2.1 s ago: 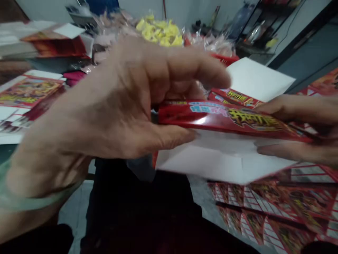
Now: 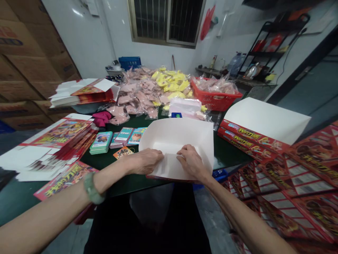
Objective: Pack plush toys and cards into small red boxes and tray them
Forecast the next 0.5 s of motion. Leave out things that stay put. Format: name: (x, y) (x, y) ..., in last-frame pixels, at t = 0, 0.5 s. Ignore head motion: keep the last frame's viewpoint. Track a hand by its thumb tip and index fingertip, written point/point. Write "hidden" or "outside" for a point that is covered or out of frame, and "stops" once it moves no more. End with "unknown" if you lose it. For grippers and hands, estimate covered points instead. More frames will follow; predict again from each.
right hand: (179, 156)/(177, 156) (189, 171)/(186, 150)

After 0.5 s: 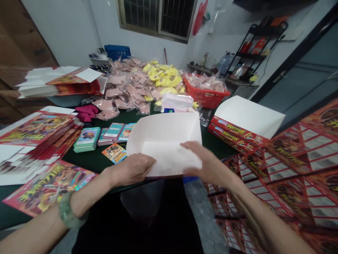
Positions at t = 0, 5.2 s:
red and white display tray: (166, 146) (253, 115)
left hand: (154, 169)/(153, 172) (202, 198)/(184, 200)

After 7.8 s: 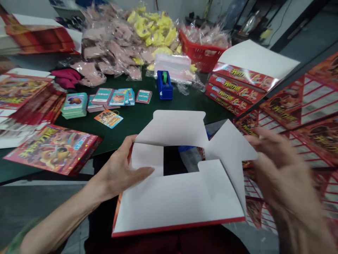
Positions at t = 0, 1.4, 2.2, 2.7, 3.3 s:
red and white display tray: (180, 180) (174, 195) (183, 195) (212, 58) (170, 109)
left hand: (154, 167)/(146, 142) (144, 155)/(152, 148) (163, 157)/(162, 148) (151, 105)/(168, 95) (147, 124)/(157, 114)

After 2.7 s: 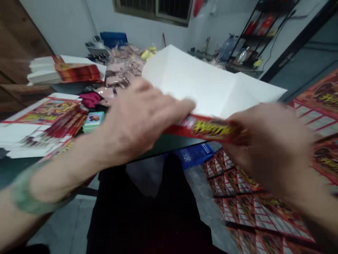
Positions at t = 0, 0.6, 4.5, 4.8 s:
red and white display tray: (206, 95) (174, 125) (219, 113) (194, 107)
left hand: (160, 127)/(173, 119) (155, 140)/(163, 132) (201, 128)/(200, 130) (140, 140)/(143, 131)
right hand: (213, 134)/(216, 130) (177, 163)/(172, 149) unknown

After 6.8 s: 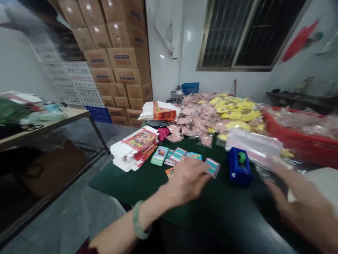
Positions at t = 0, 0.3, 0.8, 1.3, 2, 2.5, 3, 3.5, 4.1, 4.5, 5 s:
small red box with white flaps: (139, 139) (139, 139) (135, 143) (131, 153) outside outside (210, 192) (211, 189) (212, 191) (210, 188) (203, 188)
left hand: (210, 176)/(211, 172) (136, 148)/(134, 140) (136, 151)/(130, 142) (131, 160)/(120, 145) (197, 240)/(183, 198) (200, 251)/(198, 234) (196, 173)/(197, 173) (197, 168)/(197, 173) (203, 172)/(206, 175) (204, 184)/(209, 176) (199, 190)/(199, 181)
right hand: (271, 183)/(269, 169) (155, 139)/(152, 138) (140, 134)/(146, 129) (132, 138)/(138, 143) (224, 232)/(231, 228) outside (231, 187)/(226, 186) (234, 180)/(230, 178) (232, 184)/(228, 182) (229, 192)/(228, 183) (237, 168)/(255, 165)

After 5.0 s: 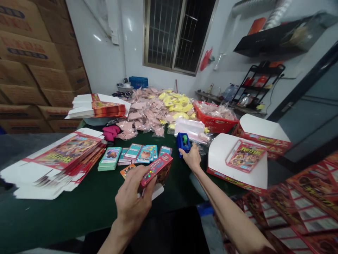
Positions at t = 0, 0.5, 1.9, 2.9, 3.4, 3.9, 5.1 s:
small red box with white flaps: (156, 174) (152, 175) (154, 178) (126, 172) (121, 170) (117, 168) (130, 170)
bagged pink plush toy: hidden hidden hidden hidden hidden (150, 110) (124, 168)
left hand: (154, 177)/(152, 168) (150, 176)/(148, 167) (152, 179)/(149, 163) (131, 179)/(128, 163) unknown
right hand: (182, 149)/(192, 143) (190, 140)/(191, 140) (156, 169)/(157, 182) (133, 162)/(132, 160) unknown

